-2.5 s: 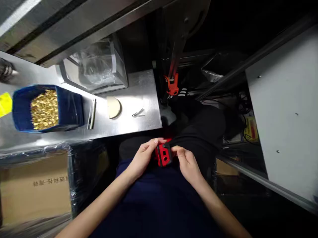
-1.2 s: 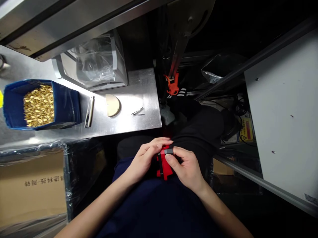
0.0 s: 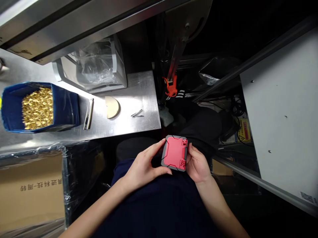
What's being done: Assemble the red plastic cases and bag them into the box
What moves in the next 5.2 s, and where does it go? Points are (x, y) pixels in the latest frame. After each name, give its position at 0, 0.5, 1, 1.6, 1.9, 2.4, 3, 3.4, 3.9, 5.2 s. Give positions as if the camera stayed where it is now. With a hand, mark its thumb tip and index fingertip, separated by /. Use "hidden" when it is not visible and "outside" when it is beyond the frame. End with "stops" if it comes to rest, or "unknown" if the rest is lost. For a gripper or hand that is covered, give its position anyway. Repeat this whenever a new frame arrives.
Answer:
red and black plastic case: (175, 153) (140, 160) (129, 159) (131, 157) (137, 152) (140, 151) stops
beige half-round pad: (112, 107) (112, 107) (108, 111) (146, 147) (151, 155) (150, 156) (152, 148) (150, 156) (154, 155) (149, 150)
left hand: (171, 173)/(166, 138) (128, 140)/(150, 138) (119, 143)/(137, 139) (123, 141)/(138, 138) (131, 135)/(144, 134) (136, 133)/(147, 135) (140, 133)/(149, 136) stops
right hand: (188, 142)/(181, 146) (153, 146)/(152, 159) (109, 109)/(105, 111) (141, 151)/(141, 148) (151, 157)/(151, 156) (151, 155)/(153, 153) (152, 155)/(155, 152) (152, 158)/(155, 154) (154, 157)/(155, 154) (152, 155)/(153, 151)

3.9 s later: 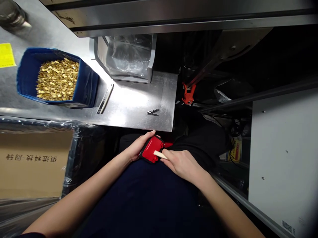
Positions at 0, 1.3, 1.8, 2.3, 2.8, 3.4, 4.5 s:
red and black plastic case: (152, 149) (150, 148) (152, 149) (151, 149) (151, 150) (151, 149) (144, 148)
beige half-round pad: (161, 155) (157, 150) (161, 154) (160, 148) (158, 157) (161, 147) (127, 109)
left hand: (155, 131)/(160, 138) (154, 131)/(160, 137) (154, 131)/(159, 137) (154, 131)/(160, 137) (154, 131)/(159, 137) (154, 131)/(159, 138) (144, 129)/(155, 135)
right hand: (162, 158)/(163, 155) (160, 155)/(161, 151) (161, 156)/(161, 153) (161, 155)/(162, 151) (160, 157)/(161, 154) (162, 152)/(162, 149) (141, 109)/(144, 103)

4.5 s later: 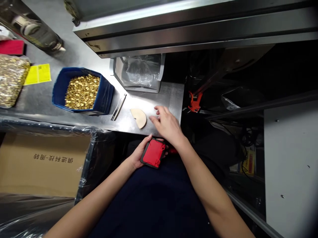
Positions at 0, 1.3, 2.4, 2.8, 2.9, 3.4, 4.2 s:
red and black plastic case: (153, 153) (164, 158) (160, 161) (175, 173) (174, 174) (156, 160) (155, 154)
orange air blow gun: (195, 102) (195, 162) (202, 167) (201, 166) (197, 163) (197, 116) (191, 105)
left hand: (153, 135)/(163, 141) (164, 146)/(168, 143) (156, 159)/(160, 138) (172, 191)/(190, 158) (173, 192)/(188, 155) (150, 144)/(161, 142) (148, 139)/(158, 138)
right hand: (152, 117)/(154, 111) (203, 162)/(203, 160) (212, 169)/(215, 170) (215, 166)/(216, 168) (210, 161)/(210, 162) (200, 113)/(194, 107) (193, 102)/(194, 97)

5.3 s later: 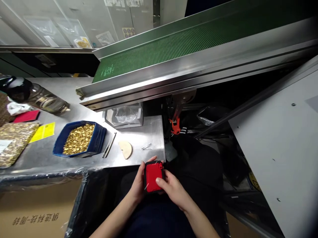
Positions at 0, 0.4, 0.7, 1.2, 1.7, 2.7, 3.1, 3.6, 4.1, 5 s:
red and black plastic case: (154, 177) (159, 155) (154, 152) (157, 149) stops
small clear plastic bag: hidden hidden hidden (125, 115) (169, 138) (179, 157) (191, 158) (178, 167) (175, 165) (162, 177)
left hand: (145, 160)/(155, 158) (137, 151)/(137, 151) (130, 123)/(129, 123) (126, 112)/(126, 116) (160, 145)/(160, 148) (171, 154)/(170, 153) (181, 173)/(181, 161) (169, 166)/(172, 160) (171, 161)/(168, 159) (155, 177)/(150, 178)
right hand: (158, 177)/(157, 171) (165, 153)/(166, 153) (157, 155)/(162, 154) (171, 160)/(171, 161) (160, 149)/(159, 148) (184, 165)/(180, 164) (184, 167)/(184, 176) (184, 168)/(190, 184) (183, 169)/(182, 166) (168, 164)/(175, 175)

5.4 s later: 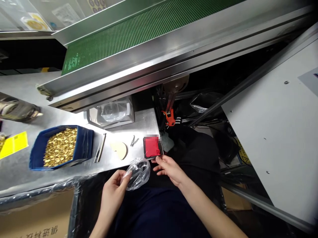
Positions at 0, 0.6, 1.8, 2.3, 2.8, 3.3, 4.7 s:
red and black plastic case: (152, 147) (167, 152) (162, 159) (160, 163) (162, 163) (158, 167) (165, 169)
small clear plastic bag: (138, 174) (149, 156) (158, 152) (160, 160) (162, 161) (158, 166) (166, 170)
left hand: (132, 172)/(128, 181) (143, 151)/(141, 154) (152, 155)/(153, 156) (168, 177)/(170, 182) (156, 166)/(156, 177) (148, 166)/(147, 177) (167, 197)/(163, 160)
right hand: (156, 156)/(154, 159) (172, 161)/(169, 156) (165, 169)/(164, 168) (166, 169)/(164, 173) (170, 165)/(165, 166) (171, 160)/(173, 167) (164, 173)/(164, 174)

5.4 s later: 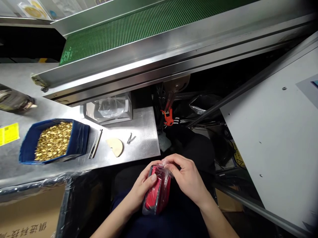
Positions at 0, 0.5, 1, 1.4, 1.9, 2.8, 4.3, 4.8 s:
red and black plastic case: (157, 190) (157, 175) (158, 184) (163, 190) (170, 182) (156, 180) (135, 221) outside
small clear plastic bag: (158, 187) (156, 175) (158, 183) (162, 189) (170, 182) (156, 180) (135, 221) outside
left hand: (158, 175)/(163, 165) (141, 170)/(163, 176) (155, 176)/(161, 169) (147, 166)/(160, 170) (160, 215)/(156, 160) (157, 162)/(159, 164) outside/(138, 219) outside
right hand: (167, 164)/(162, 168) (171, 173)/(167, 178) (162, 195)/(159, 202) (165, 184)/(167, 185) (169, 167)/(166, 165) (166, 184)/(165, 191) (147, 205)/(138, 211) (131, 188)/(134, 190)

